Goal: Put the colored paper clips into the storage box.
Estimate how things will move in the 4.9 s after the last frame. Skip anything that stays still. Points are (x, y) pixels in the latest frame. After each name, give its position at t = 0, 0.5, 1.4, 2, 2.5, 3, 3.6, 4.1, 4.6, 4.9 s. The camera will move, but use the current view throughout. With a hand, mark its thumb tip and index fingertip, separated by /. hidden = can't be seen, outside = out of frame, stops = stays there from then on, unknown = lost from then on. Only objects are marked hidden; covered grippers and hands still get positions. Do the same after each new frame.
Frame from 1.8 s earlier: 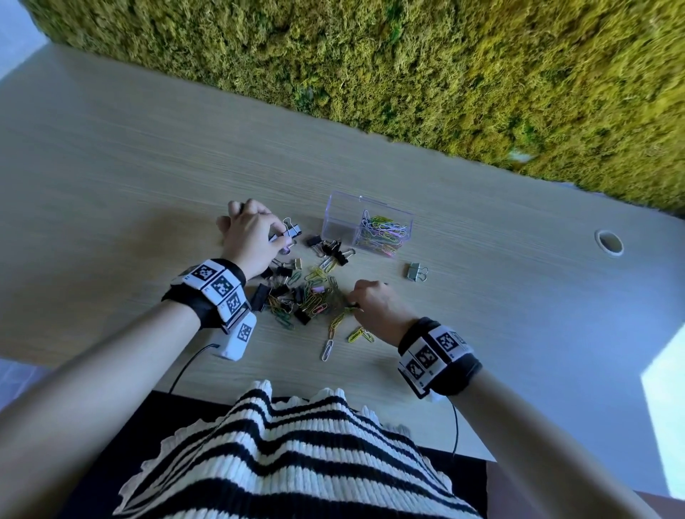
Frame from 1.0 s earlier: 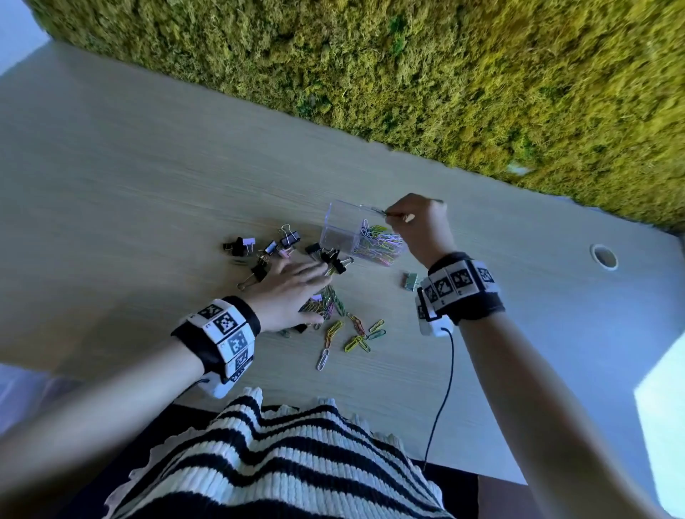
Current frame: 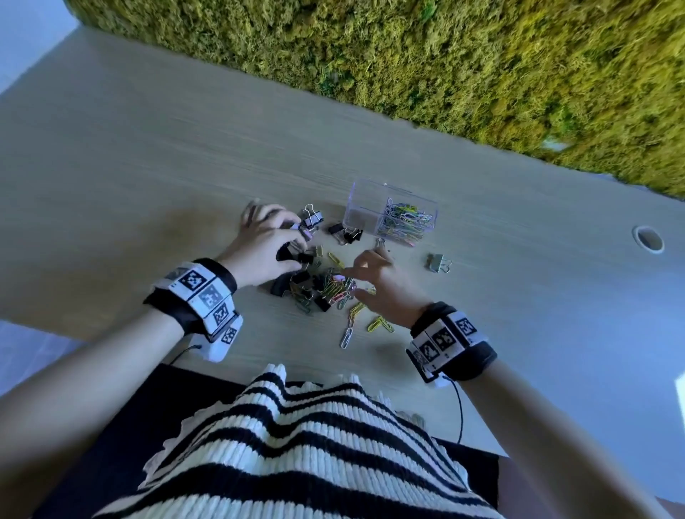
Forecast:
bunch of colored paper clips: (348, 299) (345, 297) (349, 296) (349, 296) (341, 300) (333, 296) (350, 301) (362, 300) (359, 305) (358, 299)
bunch of black binder clips: (300, 262) (312, 277) (303, 247) (297, 248) (305, 252) (307, 239) (325, 237) (297, 231) (320, 239) (322, 237)
left hand: (302, 269)/(301, 252) (323, 295)/(314, 277) (313, 245)/(307, 233) (297, 249)/(292, 233) (306, 286)/(291, 273) (303, 248)/(291, 245) (327, 275)/(318, 260) (326, 318)/(324, 298) (322, 263)/(310, 252) (323, 259)/(313, 239)
right hand: (351, 291)/(340, 273) (358, 288)/(344, 275) (365, 280)/(377, 278) (343, 237)/(345, 246) (367, 282)/(335, 278) (357, 279)/(317, 262) (384, 300)/(347, 281) (365, 325)/(368, 277) (383, 290)/(371, 287) (398, 285)/(390, 280)

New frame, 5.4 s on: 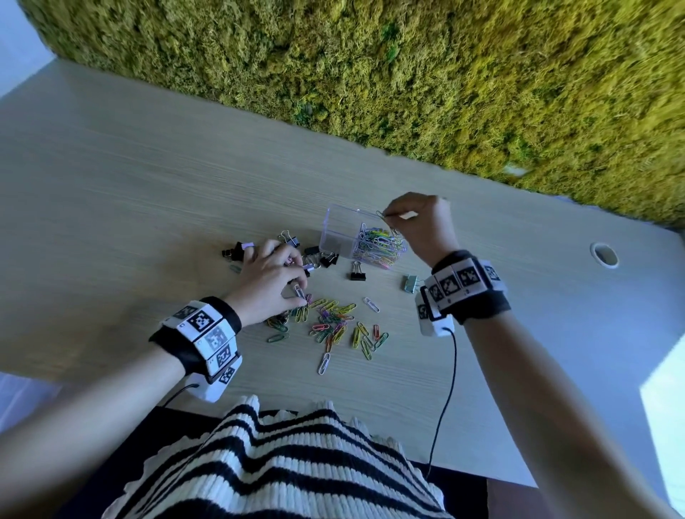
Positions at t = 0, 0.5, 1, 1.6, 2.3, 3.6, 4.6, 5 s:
bunch of black binder clips: (300, 257) (302, 261) (305, 267) (305, 267) (291, 264) (272, 261) (264, 254) (264, 254)
left hand: (305, 306)/(298, 293) (309, 281)/(306, 249) (340, 239)/(340, 193) (336, 235)/(340, 204) (299, 272)/(295, 253) (262, 270)/(251, 269) (307, 330)/(312, 312) (260, 352)/(258, 328)
right hand: (390, 218)/(386, 214) (417, 263)/(387, 240) (417, 260)/(393, 225) (407, 271)/(389, 226) (362, 301)/(345, 285) (294, 308)/(291, 305) (336, 311)/(321, 307) (375, 354)/(390, 317)

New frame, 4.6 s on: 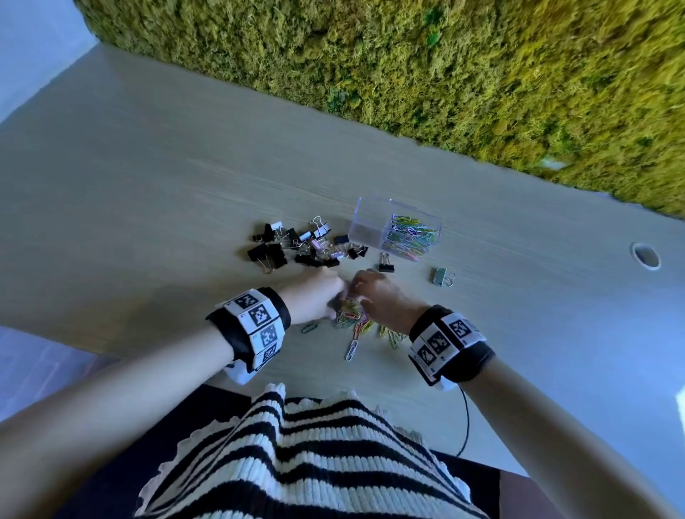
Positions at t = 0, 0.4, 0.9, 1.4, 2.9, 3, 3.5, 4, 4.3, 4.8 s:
bunch of colored paper clips: (356, 316) (373, 313) (370, 310) (363, 310) (378, 312) (378, 312) (378, 312) (378, 312) (378, 312) (379, 322)
left hand: (337, 317)/(341, 300) (291, 335)/(289, 312) (358, 303)/(357, 288) (339, 317)/(357, 275) (355, 304)/(359, 296) (356, 302)/(359, 295) (373, 278)/(372, 273) (424, 229)/(426, 209) (382, 293)/(398, 256) (361, 356)/(388, 294)
right hand: (365, 300)/(351, 294) (403, 344)/(418, 308) (370, 325)/(389, 276) (373, 302)/(368, 297) (436, 249)/(413, 229) (438, 254)/(414, 232) (421, 246)/(436, 213) stops

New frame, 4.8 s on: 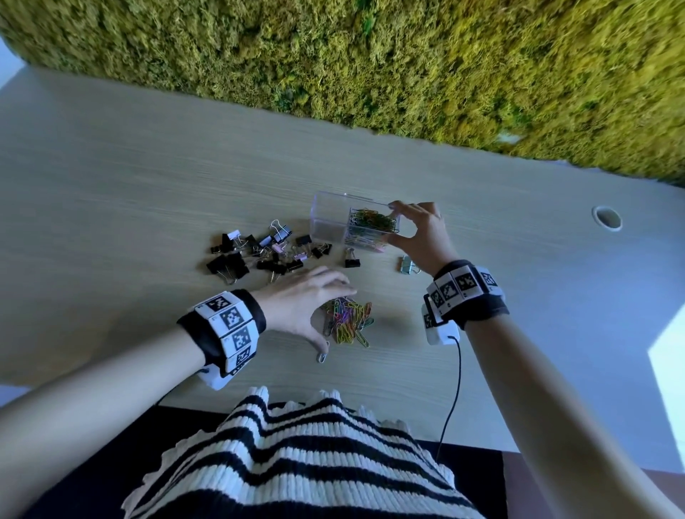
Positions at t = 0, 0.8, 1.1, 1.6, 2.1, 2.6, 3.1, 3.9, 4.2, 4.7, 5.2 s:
bunch of colored paper clips: (348, 319) (346, 303) (339, 301) (352, 309) (355, 311) (356, 311) (357, 310) (358, 311) (358, 311) (358, 311) (353, 304)
left hand: (330, 357)/(355, 290) (323, 317)/(333, 270) (332, 316)/(339, 283) (329, 309)/(336, 281) (331, 305)/(334, 292) (332, 302)/(332, 295) (331, 298)/(328, 298) (381, 216)/(380, 207) (353, 229)/(353, 207) (324, 321)/(339, 277) (342, 311)/(342, 296)
right hand: (385, 235)/(390, 204) (362, 327)/(384, 280) (344, 314)/(343, 294) (365, 282)/(367, 278) (372, 214)/(370, 210) (405, 235)/(380, 210) (411, 251)/(382, 228) (394, 241)/(399, 229) (393, 252)/(386, 232) (378, 257)/(383, 221) (354, 310)/(361, 296)

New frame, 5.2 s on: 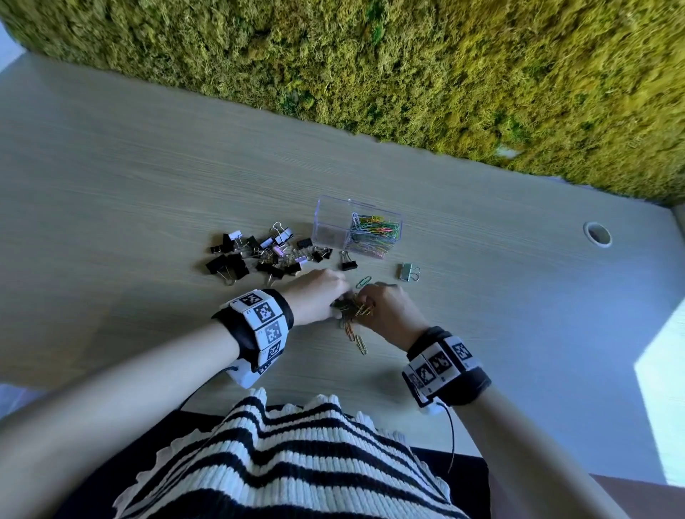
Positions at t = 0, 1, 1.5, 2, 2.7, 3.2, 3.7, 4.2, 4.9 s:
left hand: (341, 316)/(342, 300) (332, 317)/(333, 292) (338, 325)/(348, 289) (335, 318)/(341, 296) (338, 314)/(338, 295) (318, 301)/(321, 283) (334, 327)/(335, 285) (329, 304)/(328, 292) (349, 250)/(342, 248)
right hand: (353, 315)/(360, 302) (366, 296)/(361, 293) (381, 215)/(376, 209) (409, 248)/(383, 231) (362, 323)/(365, 280) (348, 306)/(351, 302) (371, 284)/(364, 287) (388, 243)/(390, 236) (368, 310)/(357, 309)

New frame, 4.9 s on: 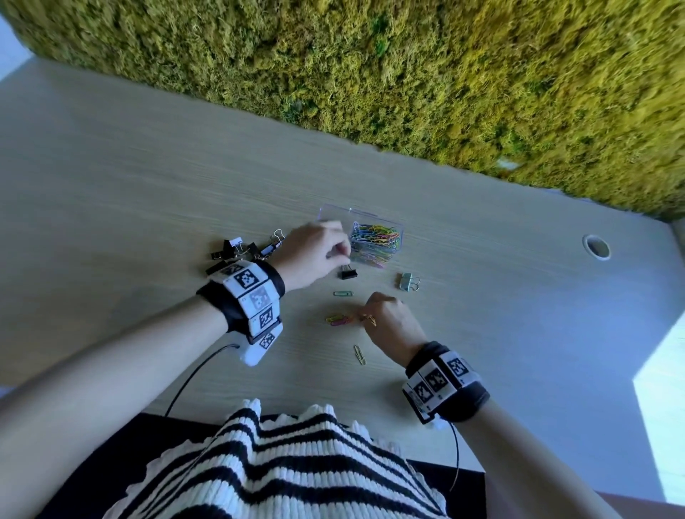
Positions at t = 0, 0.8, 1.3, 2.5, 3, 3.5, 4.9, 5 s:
bunch of colored paper clips: (353, 319) (346, 319) (346, 319) (346, 319) (346, 319) (346, 319) (378, 235) (371, 237)
left hand: (349, 259)/(342, 257) (352, 245)/(338, 225) (341, 312)/(339, 284) (338, 301)/(336, 300) (335, 300)/(327, 298) (372, 228)/(362, 227) (345, 309)/(337, 300) (344, 308)/(337, 301)
right hand: (367, 320)/(356, 318) (391, 238)/(388, 233) (393, 279)/(395, 270) (385, 297)/(381, 301) (393, 234)/(392, 222) (367, 311)/(358, 291) (388, 232)/(385, 231) (389, 233)/(388, 225)

